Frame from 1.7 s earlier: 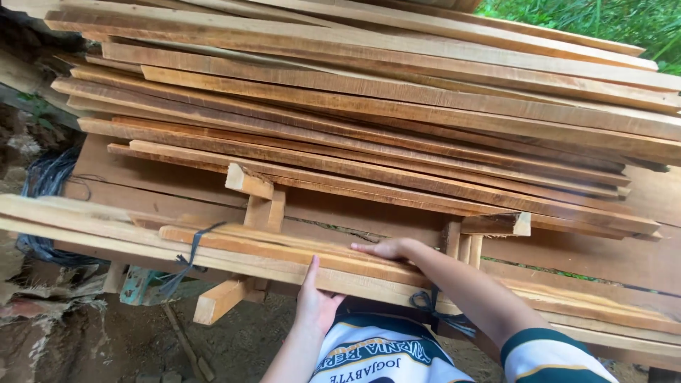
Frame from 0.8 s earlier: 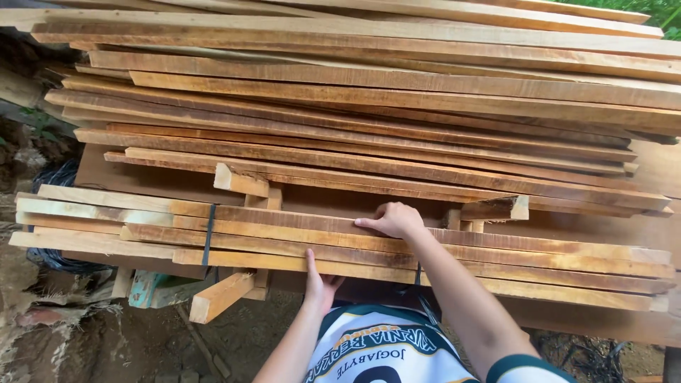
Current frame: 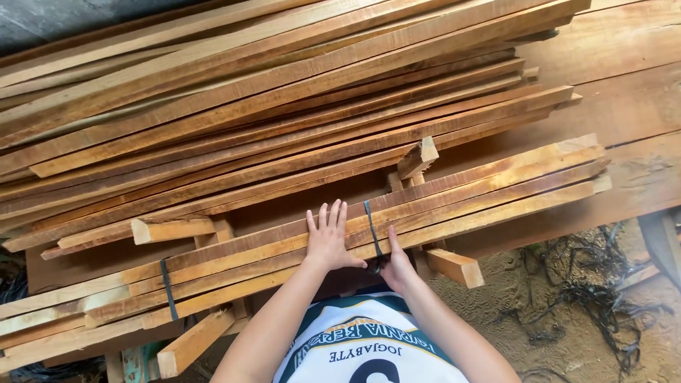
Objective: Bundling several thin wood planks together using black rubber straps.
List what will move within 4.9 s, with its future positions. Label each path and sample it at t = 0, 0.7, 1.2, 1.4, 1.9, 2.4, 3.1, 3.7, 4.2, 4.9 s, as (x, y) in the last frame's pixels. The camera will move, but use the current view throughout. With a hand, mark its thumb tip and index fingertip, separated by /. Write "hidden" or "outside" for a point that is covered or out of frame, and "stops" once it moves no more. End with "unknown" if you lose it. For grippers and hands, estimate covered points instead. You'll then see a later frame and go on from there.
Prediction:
strapped bundle of wood planks: (298, 253) (294, 242) (296, 241) (297, 239) (297, 243) (292, 239) (289, 242) (276, 237) (236, 234) (213, 245)
left hand: (362, 264)/(343, 204) (358, 255)/(344, 200) (358, 258)/(347, 207) (359, 258)/(348, 206) (355, 261)/(353, 213) (360, 239)/(351, 221) (232, 260)/(248, 255) (263, 327)/(270, 322) (97, 286)/(142, 287) (65, 286)/(124, 290)
right hand: (389, 214)/(378, 237) (397, 204)/(380, 220) (394, 202)/(383, 223) (396, 201)/(387, 222) (397, 203)/(389, 221) (395, 198)/(388, 218) (393, 210)/(376, 221) (309, 283)/(318, 293) (116, 241)/(140, 225) (106, 255)/(150, 237)

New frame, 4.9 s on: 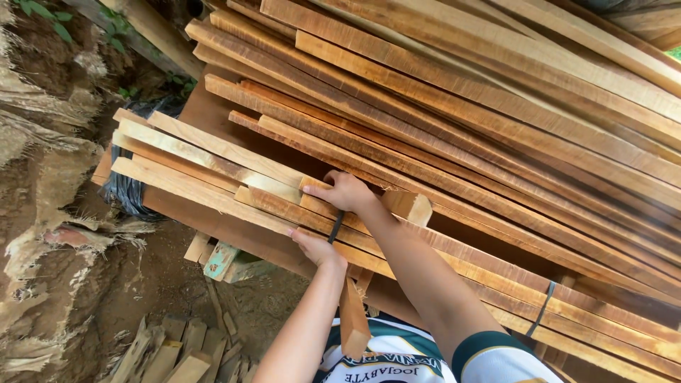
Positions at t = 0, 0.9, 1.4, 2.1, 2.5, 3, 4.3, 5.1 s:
strapped bundle of wood planks: (431, 261) (449, 260) (448, 278) (434, 285) (449, 295) (458, 312) (486, 353) (433, 311)
left hand: (284, 211)/(298, 230) (467, 285)/(450, 287) (445, 315)/(444, 297) (434, 309)/(431, 289) (453, 343)/(449, 336) (609, 329)/(566, 308) (543, 381)/(541, 332) (430, 328)/(447, 295)
right hand: (304, 188)/(327, 184) (502, 261)/(501, 259) (497, 302)/(511, 278) (487, 337)/(510, 303) (491, 342)/(508, 305) (578, 378)/(547, 371) outside (464, 346)/(474, 306)

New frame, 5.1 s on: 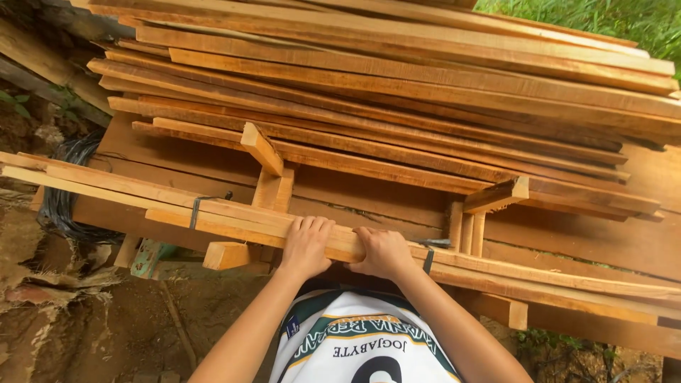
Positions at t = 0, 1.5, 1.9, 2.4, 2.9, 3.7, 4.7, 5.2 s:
strapped bundle of wood planks: (317, 239) (310, 221) (316, 214) (325, 216) (323, 220) (327, 216) (323, 214) (318, 214)
left hand: (321, 258)/(330, 226) (297, 208)/(300, 225) (294, 210)/(296, 220) (281, 216)/(297, 219) (276, 209)/(282, 229) (281, 201)/(288, 218) (275, 203)/(284, 220) (276, 201)/(283, 220)
right hand: (351, 268)/(359, 234) (350, 208)/(376, 219) (357, 208)/(382, 209) (421, 254)/(409, 280) (456, 260)/(433, 261) (443, 236)/(417, 263) (386, 191)/(396, 190) (370, 205)/(396, 211)

